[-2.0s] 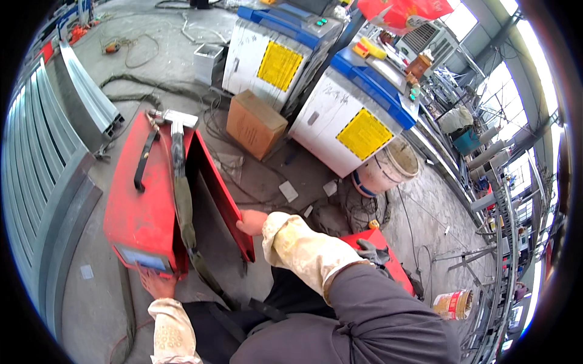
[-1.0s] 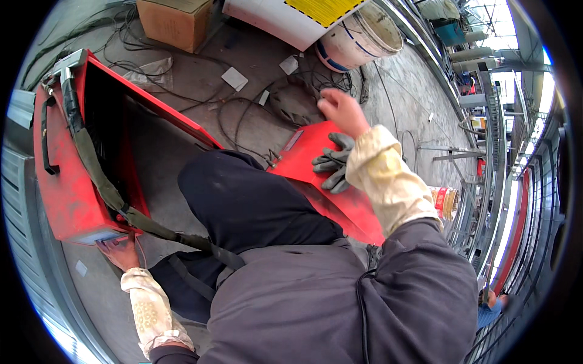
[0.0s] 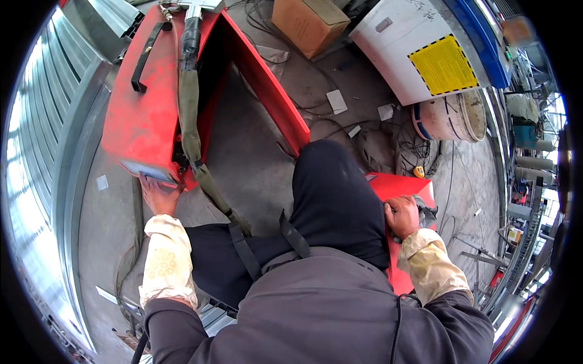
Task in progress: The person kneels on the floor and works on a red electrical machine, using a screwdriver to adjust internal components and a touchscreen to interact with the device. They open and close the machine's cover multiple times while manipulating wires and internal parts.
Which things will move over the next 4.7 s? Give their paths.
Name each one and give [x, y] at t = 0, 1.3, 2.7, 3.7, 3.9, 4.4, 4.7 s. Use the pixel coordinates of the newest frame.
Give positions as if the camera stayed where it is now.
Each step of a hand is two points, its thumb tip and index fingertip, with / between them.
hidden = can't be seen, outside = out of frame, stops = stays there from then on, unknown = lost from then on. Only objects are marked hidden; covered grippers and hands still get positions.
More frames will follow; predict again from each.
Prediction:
red hinged machine cover: [266, 86] [247, 71] [260, 80] [261, 75] [259, 80] [255, 77] [250, 79]
left hand: [181, 185]/[156, 177] [173, 185]/[161, 179] [179, 173]/[171, 168] [177, 174]/[170, 168] [178, 176]/[170, 169] [173, 182]/[168, 181] [172, 184]/[167, 184]
right hand: [386, 206]/[387, 205] [270, 96]/[275, 64] [282, 84]/[284, 55] [283, 84]/[285, 54] [281, 88]/[283, 57] [274, 98]/[280, 60] [271, 101]/[277, 64]

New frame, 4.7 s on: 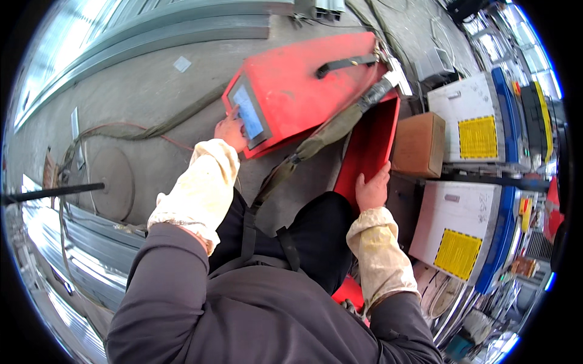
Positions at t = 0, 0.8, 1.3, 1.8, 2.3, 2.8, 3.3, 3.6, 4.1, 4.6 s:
red hinged machine cover: [369, 150] [384, 145] [384, 143] [386, 144] [386, 143] [385, 144] [382, 145] [382, 145] [388, 157] [388, 157]
left hand: [242, 138]/[240, 133] [224, 125]/[220, 119] [221, 119]/[217, 116] [221, 120]/[219, 117] [218, 119]/[216, 116] [219, 120]/[216, 117] [234, 93]/[234, 104] [243, 84]/[231, 89] [250, 84]/[238, 88] [251, 88]/[241, 87]
right hand: [363, 175]/[391, 162] [357, 173]/[384, 162] [356, 171]/[384, 161] [359, 174]/[384, 162] [357, 173]/[384, 162] [356, 172]/[384, 161] [357, 173]/[384, 161] [357, 171]/[384, 161] [361, 164]/[389, 156] [335, 106]/[327, 111]

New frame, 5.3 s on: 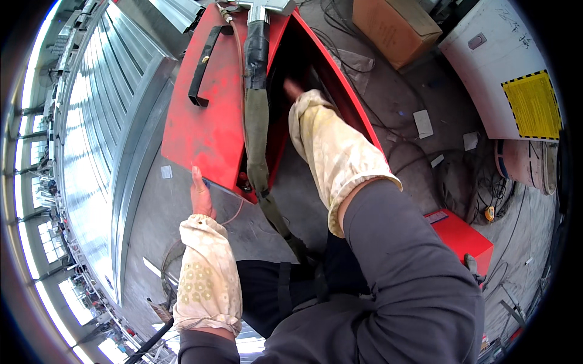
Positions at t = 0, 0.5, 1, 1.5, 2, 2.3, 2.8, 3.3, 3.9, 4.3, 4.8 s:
black spool of copper wire: hidden hidden [270, 88] [272, 86] [266, 87] [257, 84] [256, 80] [258, 85] [261, 83] stops
left hand: [192, 168]/[199, 163] [194, 163]/[203, 161] [190, 162]/[199, 163] [190, 159]/[200, 161] [184, 160]/[195, 160] [179, 166]/[187, 168] unknown
right hand: [282, 69]/[294, 68] [282, 68]/[300, 60] [286, 98]/[290, 100] [283, 108]/[286, 103] [271, 69]/[283, 68] [260, 76]/[273, 66] [261, 71]/[275, 63] [262, 75]/[275, 64] [268, 64]/[281, 60] [271, 59]/[284, 53] [275, 68]/[290, 58]

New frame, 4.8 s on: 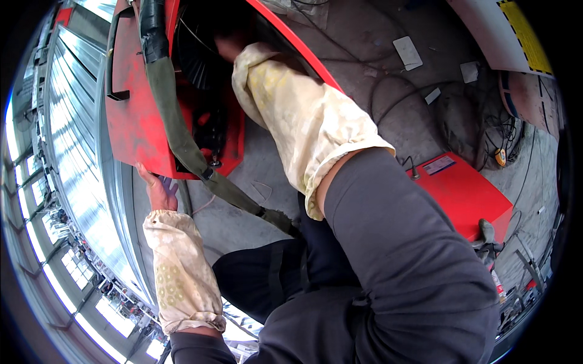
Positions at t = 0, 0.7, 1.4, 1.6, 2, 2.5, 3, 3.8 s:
welding torch with sleeved cable: [157, 56] [157, 56] [145, 51] [126, 62] [77, 151] [148, 225] [187, 206] hidden
black spool of copper wire: [202, 50] [205, 47] [211, 43] stops
left hand: [134, 165]/[152, 162] [217, 154]/[170, 144] [164, 165]/[156, 148] [146, 196]/[132, 181] [134, 244]/[125, 240] [166, 241]/[164, 242] [213, 216]/[215, 221] [178, 135]/[145, 102]
right hand: [207, 30]/[225, 14] [199, 34]/[222, 30] [202, 35]/[225, 34] [199, 38]/[224, 34] [201, 38]/[227, 33] [199, 62]/[223, 47] [203, 65]/[227, 49] [201, 88]/[219, 44]

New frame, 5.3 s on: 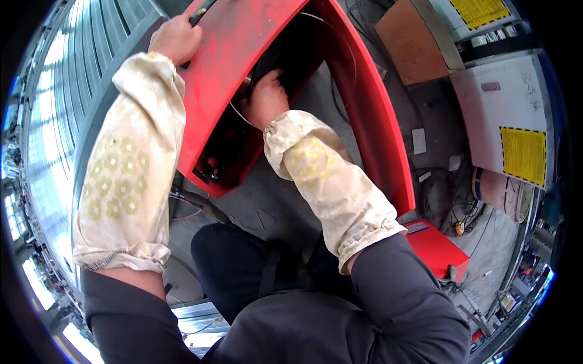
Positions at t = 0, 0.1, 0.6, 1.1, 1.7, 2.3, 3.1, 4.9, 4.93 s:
red wire feeder machine: [232, 73] [219, 71] [195, 116] [199, 129] [201, 91] [204, 77] [204, 77] [193, 80] [191, 86]
black spool of copper wire: [278, 59] [271, 54] [249, 65] [244, 75] [253, 48] [252, 49] [252, 52] [219, 62] [219, 62]
left hand: [193, 26]/[190, 19] [188, 18]/[185, 18] [173, 14]/[170, 22] [166, 17]/[165, 24] [163, 15]/[163, 19] [165, 15]/[169, 14] [165, 18]/[169, 16] [112, 172]/[112, 161] [130, 183]/[129, 175]
right hand: [244, 100]/[280, 69] [238, 96]/[276, 65] [231, 93]/[266, 56] [233, 85]/[258, 53] [271, 73]/[299, 50] [253, 100]/[274, 82] [247, 106]/[250, 97] outside outside

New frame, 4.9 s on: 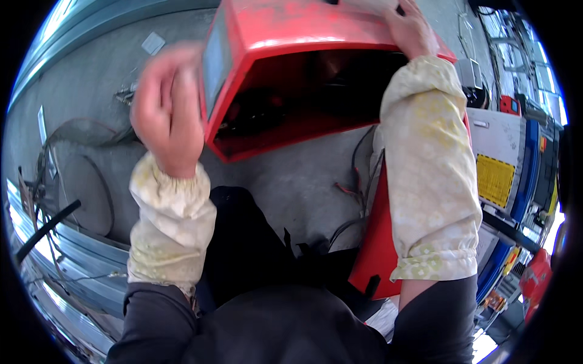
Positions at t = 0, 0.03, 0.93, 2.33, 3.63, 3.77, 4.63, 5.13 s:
red wire feeder machine: [314, 64] [304, 64] [312, 50] [317, 53] [303, 67] stops
left hand: [186, 67]/[200, 55] [177, 96]/[186, 85] [201, 99]/[195, 83] [209, 91]/[208, 64] [198, 86]/[202, 65] stops
right hand: [391, 9]/outside [390, 8]/outside [407, 17]/[411, 2] [414, 21]/[416, 6] [388, 9]/outside [388, 8]/outside [387, 9]/outside [389, 10]/outside

